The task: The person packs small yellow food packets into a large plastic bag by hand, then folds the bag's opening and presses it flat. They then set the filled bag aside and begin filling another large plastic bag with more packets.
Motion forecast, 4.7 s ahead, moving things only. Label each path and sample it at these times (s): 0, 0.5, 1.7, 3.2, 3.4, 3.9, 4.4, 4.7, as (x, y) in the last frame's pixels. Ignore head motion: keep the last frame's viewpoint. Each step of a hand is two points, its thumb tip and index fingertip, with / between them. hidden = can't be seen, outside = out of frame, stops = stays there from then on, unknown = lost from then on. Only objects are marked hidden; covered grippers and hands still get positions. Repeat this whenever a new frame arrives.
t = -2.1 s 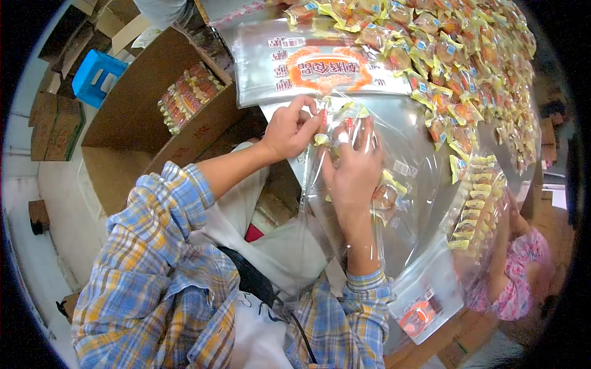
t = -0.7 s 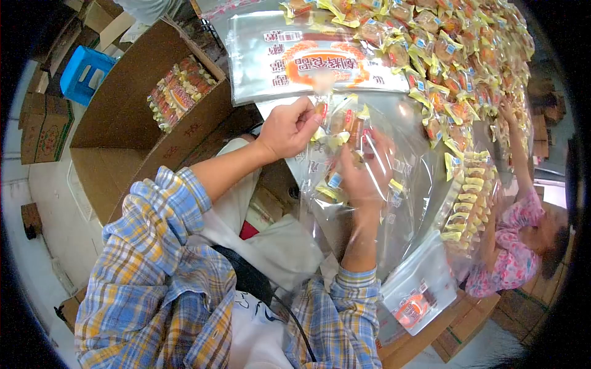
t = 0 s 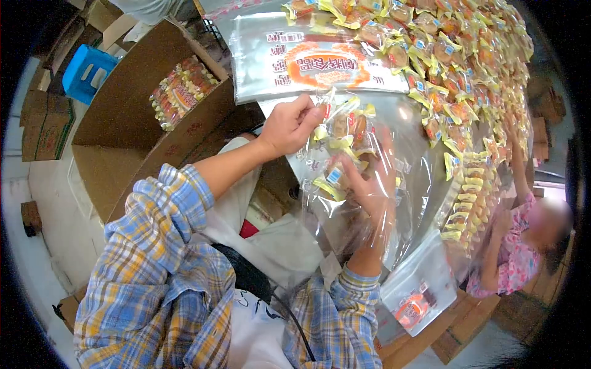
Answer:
left hand: (320, 113)/(310, 117) (322, 114)/(311, 117) (324, 116)/(311, 118) (323, 114)/(312, 118) (322, 114)/(312, 118) (323, 114)/(311, 118) (324, 113)/(312, 119) (317, 107)/(310, 105)
right hand: (343, 160)/(382, 130) (347, 193)/(370, 135) (361, 176)/(371, 136) (355, 144)/(376, 122) (356, 141)/(380, 123) (377, 163)/(384, 131) (365, 151)/(383, 127) (351, 149)/(372, 130)

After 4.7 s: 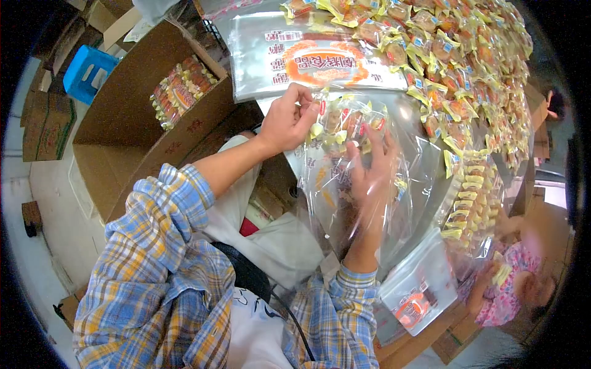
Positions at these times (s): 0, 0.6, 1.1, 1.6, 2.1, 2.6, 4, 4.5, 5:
large clear plastic bag with printed logo: (356, 183) (354, 183) (353, 181) (353, 182) (353, 188) (353, 182) (342, 210) (338, 208) (343, 195)
row of small yellow food packets: (349, 122) (350, 124) (348, 125) (350, 126) (350, 127) (355, 127) (360, 146) stops
left hand: (315, 104)/(308, 103) (316, 107)/(307, 105) (315, 105)/(305, 108) (316, 105)/(305, 107) (317, 106)/(308, 110) (317, 105)/(307, 108) (276, 252)/(282, 196) (251, 302)/(252, 301) (288, 270)/(304, 235)
right hand: (349, 146)/(370, 126) (344, 140)/(373, 124) (367, 148)/(381, 134) (363, 151)/(390, 139) (384, 191)/(403, 185) (375, 158)/(402, 155) (289, 222)/(319, 205) (318, 208)/(359, 202) (376, 183)/(403, 181)

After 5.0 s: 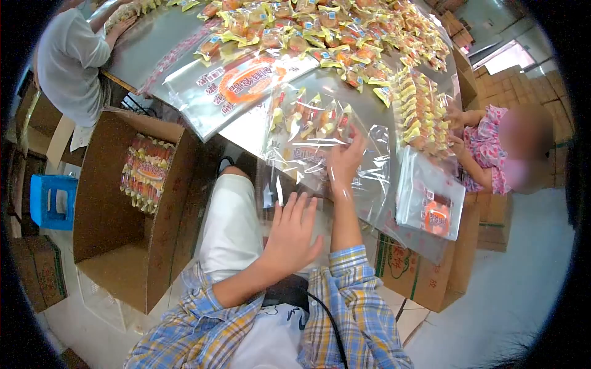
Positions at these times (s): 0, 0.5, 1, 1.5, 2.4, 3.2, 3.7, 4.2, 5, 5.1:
large clear plastic bag with printed logo: (319, 161) (316, 160) (314, 157) (310, 153) (315, 159) (310, 159) (312, 165) stops
row of small yellow food packets: (312, 118) (311, 117) (310, 119) (306, 115) (294, 106) stops
handful of small yellow food packets: hidden hidden hidden hidden (357, 66) (333, 58) (363, 68) (349, 68) (337, 68) (336, 69)
left hand: (319, 234)/(312, 199) (339, 168)/(338, 139) (329, 138)/(334, 115) (333, 135)/(336, 114) (329, 131)/(332, 108) stops
right hand: (337, 138)/(354, 125) (328, 139)/(345, 130) (335, 145)/(346, 128) (329, 148)/(341, 127) (343, 66)/(360, 56) (328, 69)/(343, 43) (359, 50)/(377, 49) (340, 75)/(354, 52) (330, 81)/(336, 54) (329, 77)/(336, 54)

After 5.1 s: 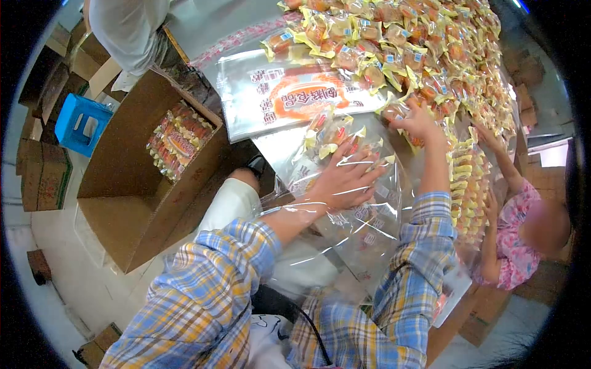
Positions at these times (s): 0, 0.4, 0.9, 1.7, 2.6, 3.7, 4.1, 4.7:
row of small yellow food packets: (344, 143) (342, 143) (342, 148) (346, 160) stops
handful of small yellow food packets: (403, 118) (406, 129) (429, 173) (328, 354) (305, 307) (312, 282) (308, 279) (306, 285)
left hand: (372, 188)/(382, 168) (371, 190)/(384, 168) (366, 196)/(379, 175) (298, 348)/(317, 328) (281, 297)/(299, 273) (299, 295)/(312, 258) (294, 294)/(304, 259) (290, 296)/(306, 260)
right hand: (393, 125)/(409, 101) (396, 120)/(409, 113) (421, 163)/(427, 154) outside/(338, 334) (295, 327)/(328, 301) (308, 309)/(324, 295) (312, 304)/(343, 288) (320, 310)/(341, 300)

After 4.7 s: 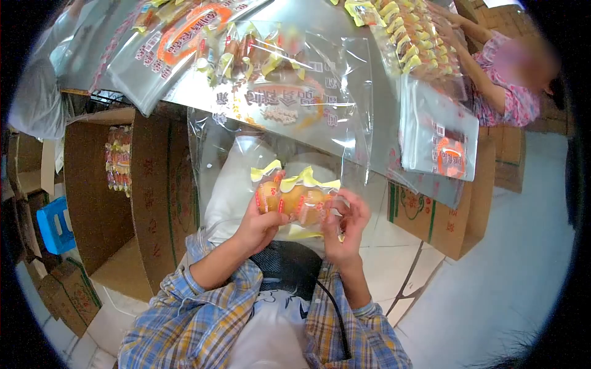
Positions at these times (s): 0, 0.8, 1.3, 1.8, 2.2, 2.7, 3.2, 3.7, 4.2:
large clear plastic bag with printed logo: (281, 111) (281, 111) (281, 111) (281, 111) (281, 111) (284, 108) (288, 103) stops
handful of small yellow food packets: (295, 198) (285, 192) (265, 182) (264, 188) (265, 181) (271, 158) (290, 141) (292, 132) (295, 131)
left hand: (283, 220)/(281, 174) (290, 205)/(276, 168) (281, 200)/(262, 163) (280, 200)/(264, 173) (290, 200)/(263, 164) (266, 162)/(256, 136) (287, 152)/(268, 128) (291, 147)/(272, 119) (281, 150)/(263, 115)
right hand: (325, 217)/(339, 192) (313, 223)/(309, 191) (320, 235)/(333, 192) (307, 218)/(307, 190) (267, 213)/(305, 171) (266, 192)/(303, 146) (313, 161)/(318, 143) (303, 152)/(326, 118) (306, 148)/(343, 127)

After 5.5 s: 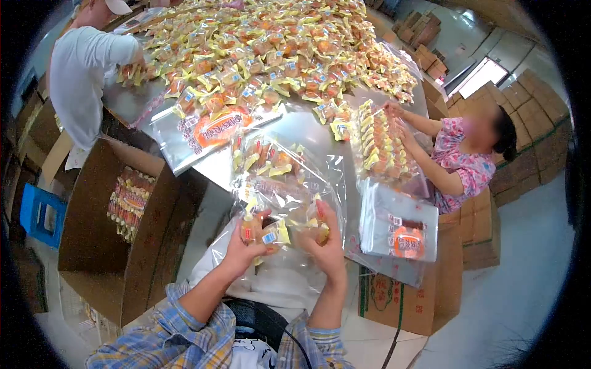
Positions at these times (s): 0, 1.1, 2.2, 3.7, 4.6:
handful of small yellow food packets: (282, 229) (306, 221) (290, 212) (287, 205) (288, 200)
left hand: (268, 246)/(261, 214) (289, 246)/(275, 206) (292, 216)/(278, 195) (280, 207)/(275, 192) (288, 201)/(293, 201)
right hand: (301, 236)/(320, 203) (309, 213)/(329, 185) (312, 218)/(323, 203) (298, 219)/(301, 203) (277, 217)/(294, 185)

